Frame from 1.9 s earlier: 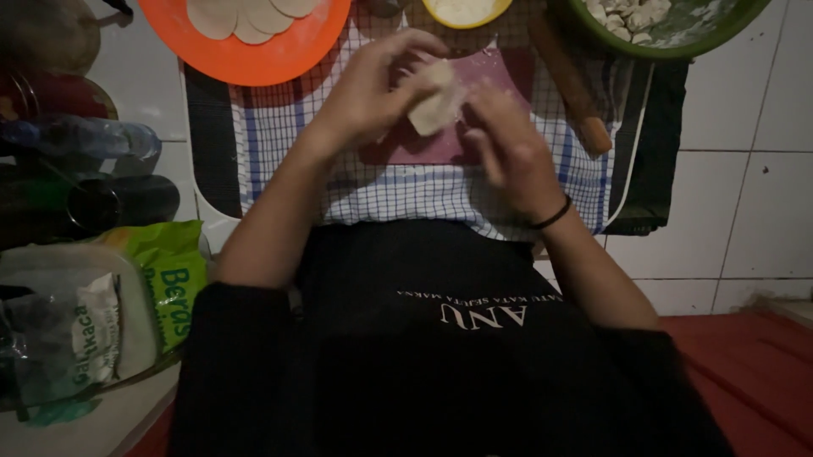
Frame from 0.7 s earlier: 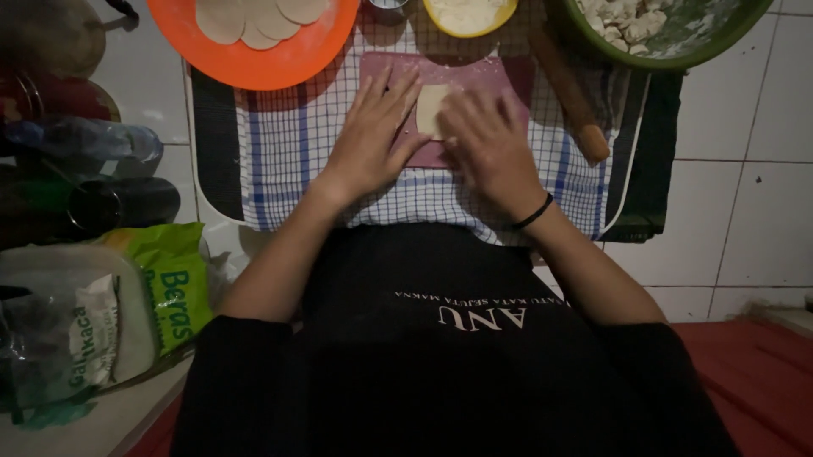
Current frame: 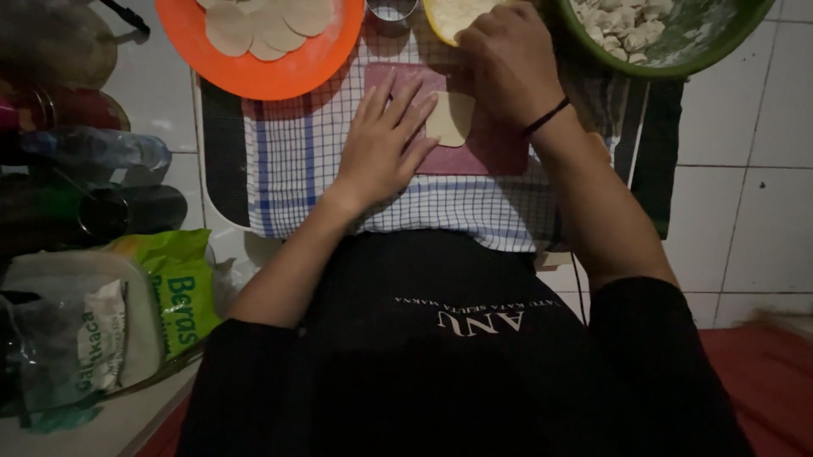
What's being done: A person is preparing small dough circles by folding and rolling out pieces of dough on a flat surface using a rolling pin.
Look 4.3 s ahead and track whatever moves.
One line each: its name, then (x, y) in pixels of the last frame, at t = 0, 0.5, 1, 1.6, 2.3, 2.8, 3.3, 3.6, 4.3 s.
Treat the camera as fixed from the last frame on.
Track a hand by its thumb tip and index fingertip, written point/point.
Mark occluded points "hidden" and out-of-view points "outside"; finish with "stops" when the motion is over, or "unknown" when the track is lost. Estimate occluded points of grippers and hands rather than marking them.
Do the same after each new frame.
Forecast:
wooden rolling pin: (588, 132) (588, 132) (588, 132) (588, 132) (588, 132) (565, 101) (456, 123) (456, 90) (452, 94)
left hand: (435, 138)/(434, 93) (434, 139)/(432, 94) (434, 138)/(431, 94) (433, 138)/(423, 88) (425, 129)/(426, 87) (443, 141)/(419, 92) (436, 163)/(432, 116) (444, 115)/(431, 66) (449, 110)/(429, 54)
right hand: (462, 51)/(461, 39) (464, 53)/(459, 36) (465, 29)/(460, 10) (469, 97)/(457, 89) (449, 180)/(441, 132) (574, 127)/(584, 116) (462, 146)/(465, 110) (461, 119)/(488, 66) (458, 99)/(489, 52)

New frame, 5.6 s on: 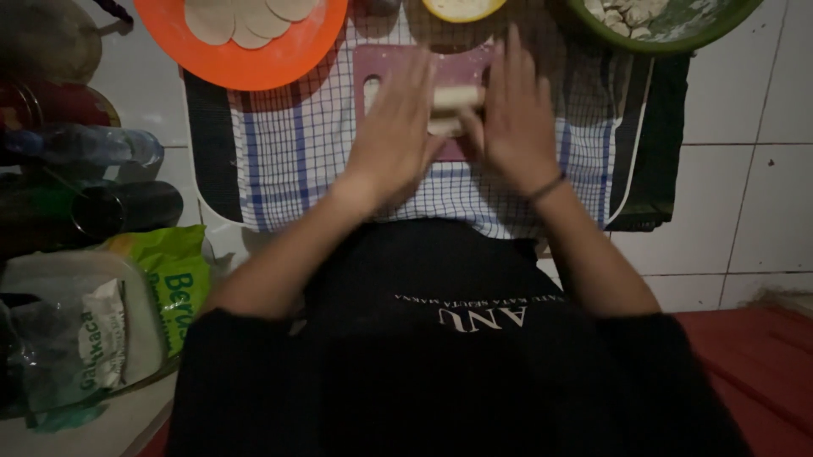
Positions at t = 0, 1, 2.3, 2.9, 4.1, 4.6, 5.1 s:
flat piece of dough: (453, 107) (456, 129) (452, 119) (452, 119) (456, 132) (452, 118) (452, 118)
wooden rolling pin: (455, 98) (465, 133) (468, 110) (457, 118) (455, 131) (457, 108) (458, 129)
left hand: (455, 124)/(432, 60) (450, 113)/(443, 110) (408, 132)/(411, 125) (432, 147)/(427, 96) (425, 181)/(416, 123) (421, 134)/(416, 101) (415, 135)/(410, 117)
right hand: (458, 103)/(498, 43) (491, 139)/(488, 121) (493, 125)/(500, 103) (461, 138)/(496, 79) (466, 163)/(500, 102) (495, 128)/(498, 103) (502, 126)/(501, 111)

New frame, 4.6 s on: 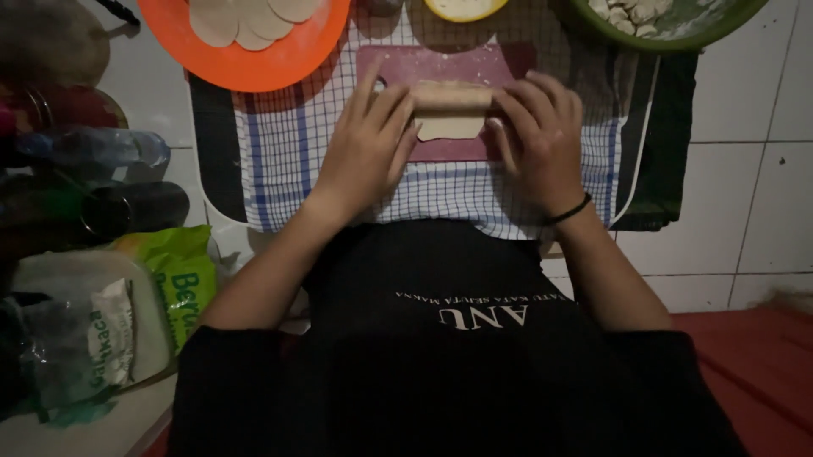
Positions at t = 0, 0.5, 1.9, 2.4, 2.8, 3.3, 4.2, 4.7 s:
wooden rolling pin: (455, 99) (457, 121) (450, 117) (450, 109) (448, 118) (448, 132) (450, 123) (451, 135)
left hand: (420, 126)/(414, 94) (415, 129)/(409, 111) (437, 107)/(411, 53) (432, 95)/(405, 43) (432, 109)/(406, 61) (432, 121)/(407, 64) (434, 135)/(413, 75) (435, 153)/(410, 95)
right hand: (494, 120)/(496, 95) (501, 118)/(500, 102) (475, 105)/(505, 58) (471, 97)/(506, 49) (466, 109)/(504, 54) (463, 119)/(504, 65) (461, 131)/(502, 72) (458, 145)/(503, 81)

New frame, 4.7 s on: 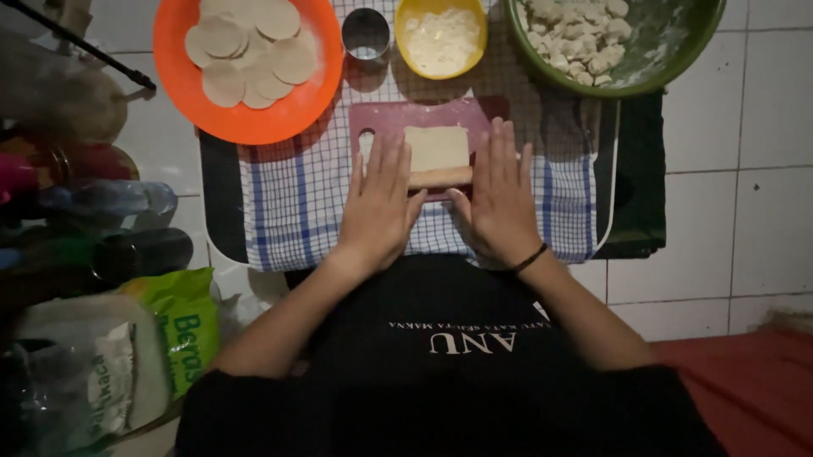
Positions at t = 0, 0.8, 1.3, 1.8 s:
wooden rolling pin: (440, 178) (433, 174) (525, 153) (532, 136)
round metal cutter: (366, 36) (366, 36) (364, 62) (420, 162)
left hand: (426, 193)/(402, 144) (400, 145)/(388, 105) (387, 88)/(354, 50) (428, 180)/(410, 119)
right hand: (446, 186)/(482, 131) (457, 191)/(460, 154) (546, 187)/(554, 169) (477, 185)/(498, 140)

